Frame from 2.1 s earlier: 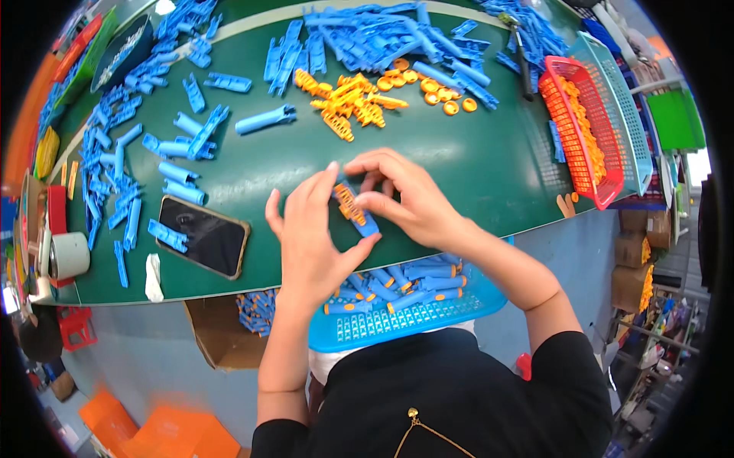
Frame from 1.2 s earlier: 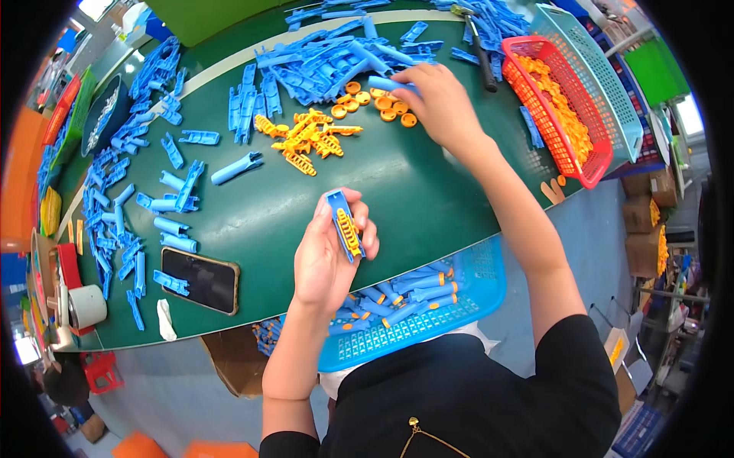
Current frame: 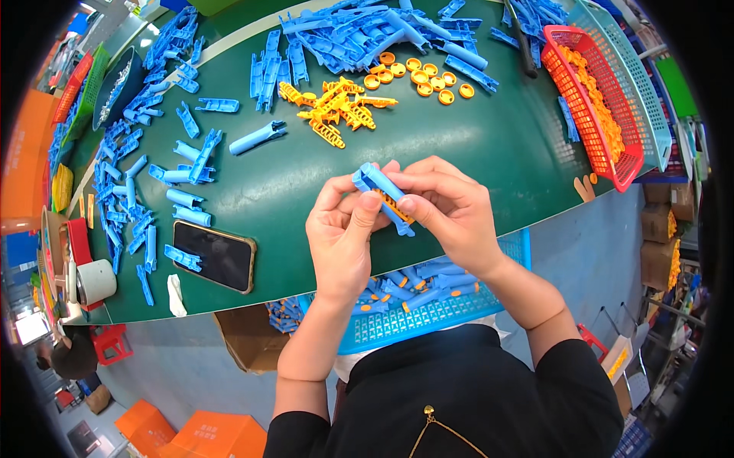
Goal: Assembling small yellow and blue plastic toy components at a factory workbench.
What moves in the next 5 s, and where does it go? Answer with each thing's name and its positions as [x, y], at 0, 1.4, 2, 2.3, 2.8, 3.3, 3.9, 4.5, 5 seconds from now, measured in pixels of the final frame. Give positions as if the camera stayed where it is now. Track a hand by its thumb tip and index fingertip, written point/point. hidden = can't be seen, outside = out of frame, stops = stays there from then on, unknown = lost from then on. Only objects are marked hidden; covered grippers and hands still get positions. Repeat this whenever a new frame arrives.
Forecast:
blue plastic half shell: [383, 206] [373, 219] [378, 224] [377, 224] [371, 229] [393, 215] [404, 218] [410, 213] [424, 232]
blue plastic half shell: [383, 185] [372, 210] [379, 214] [376, 216] [370, 221] [392, 209] [402, 213] [407, 210] [419, 232]
round yellow cap: [446, 97] [446, 97] [446, 97] [446, 97] [446, 97] [439, 133] [415, 212] [420, 211] [419, 204]
left hand: [372, 194]/[372, 170] [395, 225]/[359, 201] [387, 225]/[363, 206] [399, 230]/[369, 215] [408, 230]/[389, 209] [409, 218]/[398, 198] [405, 224]/[405, 199] [413, 222]/[431, 191] [409, 200]/[434, 201]
right hand: [403, 206]/[389, 183] [401, 219]/[401, 190] [395, 232]/[397, 200] [406, 210]/[406, 190] [437, 146]/[431, 135] [443, 129]/[439, 122] [420, 228]/[412, 197] [423, 231]/[417, 206] [419, 222]/[417, 193]

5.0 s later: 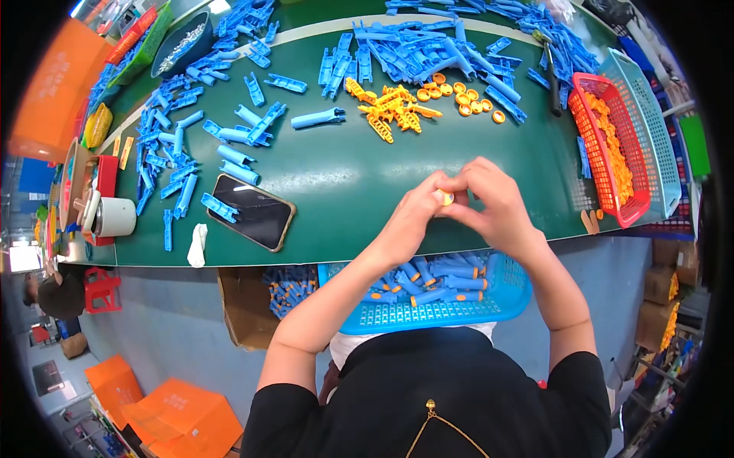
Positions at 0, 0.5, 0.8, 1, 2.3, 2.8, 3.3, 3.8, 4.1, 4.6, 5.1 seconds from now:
blue plastic half shell: [446, 222] [455, 241] hidden hidden hidden hidden hidden hidden hidden hidden hidden
blue plastic half shell: [443, 220] [450, 240] hidden hidden hidden hidden hidden hidden hidden hidden hidden
round yellow cap: [445, 198] [460, 223] hidden hidden hidden hidden hidden hidden hidden hidden hidden
blue plastic half shell: [266, 123] [266, 123] [262, 127] [352, 172] [406, 194] [409, 226] [418, 229] [419, 234] [419, 239] [421, 198] [417, 185]
yellow ribbed plastic insert: [424, 111] [424, 111] [424, 111] [427, 111] [438, 164] [450, 199] [418, 228] [420, 231] [412, 237] [423, 215] [426, 187]
blue plastic half shell: [506, 104] [506, 104] [506, 104] [506, 104] [506, 104] [506, 104] [506, 104] [506, 104] [506, 104] [511, 107] [451, 185]
left hand: [438, 192]/[457, 200] [358, 165]/[360, 143] [250, 141]/[248, 128] [320, 182]/[328, 169] [411, 233]/[401, 162] [417, 259]/[383, 239] [415, 264]/[413, 197] [425, 258]/[420, 204] [411, 251]/[406, 219] [425, 188]/[442, 187] [396, 171]/[410, 155]
right hand: [442, 215]/[445, 189] [450, 246]/[448, 212] [435, 194]/[431, 177] [434, 120]/[435, 111] [442, 160]/[445, 155] [461, 193]/[465, 191] [426, 222]/[428, 216] [418, 239]/[410, 221] [421, 242]/[420, 234] [512, 123]/[513, 107] [456, 209]/[460, 173]

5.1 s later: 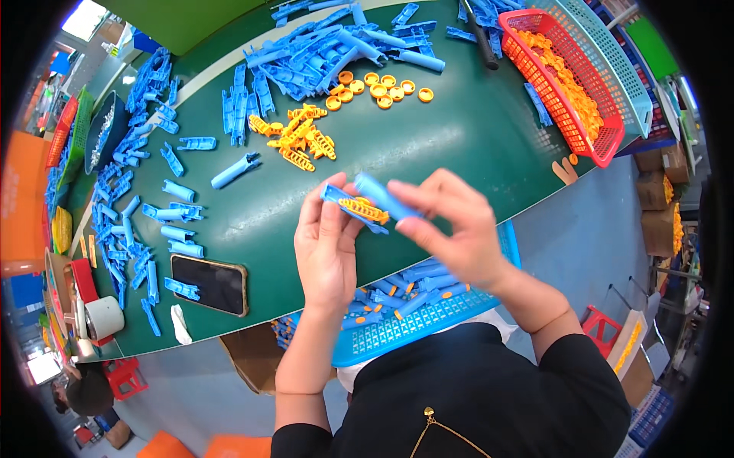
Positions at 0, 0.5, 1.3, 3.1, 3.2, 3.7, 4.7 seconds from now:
blue plastic half shell: [354, 210] [363, 220] [370, 237] [377, 228] [375, 214] [376, 222] hidden
yellow ribbed plastic insert: [364, 210] hidden hidden [384, 219] [383, 212] [386, 215] hidden
blue plastic half shell: [388, 200] [360, 206] [369, 226] [372, 222] [369, 208] [372, 218] hidden
round yellow cap: [425, 95] [425, 95] [425, 95] [425, 95] [425, 95] [430, 95] [393, 211]
left hand: [327, 202]/[340, 177] [341, 205]/[345, 180] [364, 244]/[337, 213] [385, 237]/[383, 221] [386, 244]/[375, 217] [386, 221]/[373, 207] [390, 223]/[386, 199]
right hand: [405, 222]/[396, 183] [385, 228]/[371, 203] [387, 248]/[386, 216] [397, 225]/[395, 214] [406, 194]/[400, 194] [429, 97]/[430, 83] [396, 229]/[395, 201]

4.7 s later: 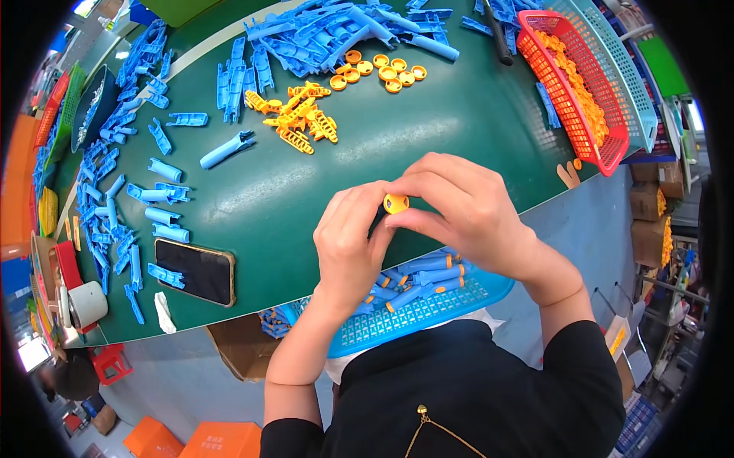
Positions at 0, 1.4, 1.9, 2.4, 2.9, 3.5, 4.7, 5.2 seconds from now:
round yellow cap: [396, 203] [401, 191] [368, 215] [368, 215] hidden hidden hidden hidden
blue plastic half shell: [227, 149] [227, 149] [246, 164] [316, 216] [338, 201] [340, 212] [373, 230] [369, 229]
yellow ribbed plastic insert: hidden hidden hidden [347, 145] [363, 144] [384, 157] [372, 233] [363, 224]
left hand: [390, 215]/[388, 189] [388, 191]/[411, 184] [250, 177]/[246, 155] [323, 256]/[308, 223] [349, 237]/[311, 176] [343, 240]/[318, 192] [384, 261]/[351, 184] [382, 254]/[354, 183]
right hand: [399, 223]/[400, 193] [404, 213]/[405, 188] [309, 137]/[309, 126] [372, 175]/[361, 162] [389, 181]/[378, 165] [387, 160]/[384, 143] [379, 217]/[376, 212] [378, 231]/[360, 198]

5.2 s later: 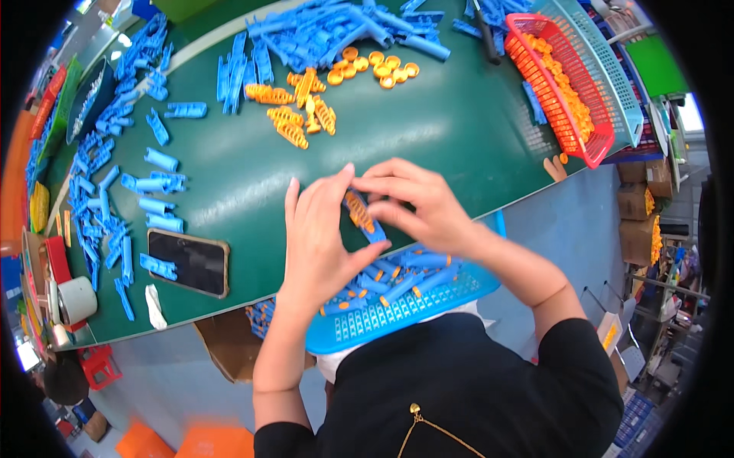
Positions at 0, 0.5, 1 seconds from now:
blue plastic half shell: [365, 218] [378, 238] [358, 190]
yellow ribbed plastic insert: [359, 212] [376, 239] [357, 201]
blue plastic half shell: [427, 47] [427, 47] [426, 133]
left hand: [377, 245]/[351, 172] [381, 247]/[384, 221] [333, 177]/[360, 167]
right hand: [373, 221]/[356, 188] [411, 147]/[407, 134] [449, 121]/[430, 108]

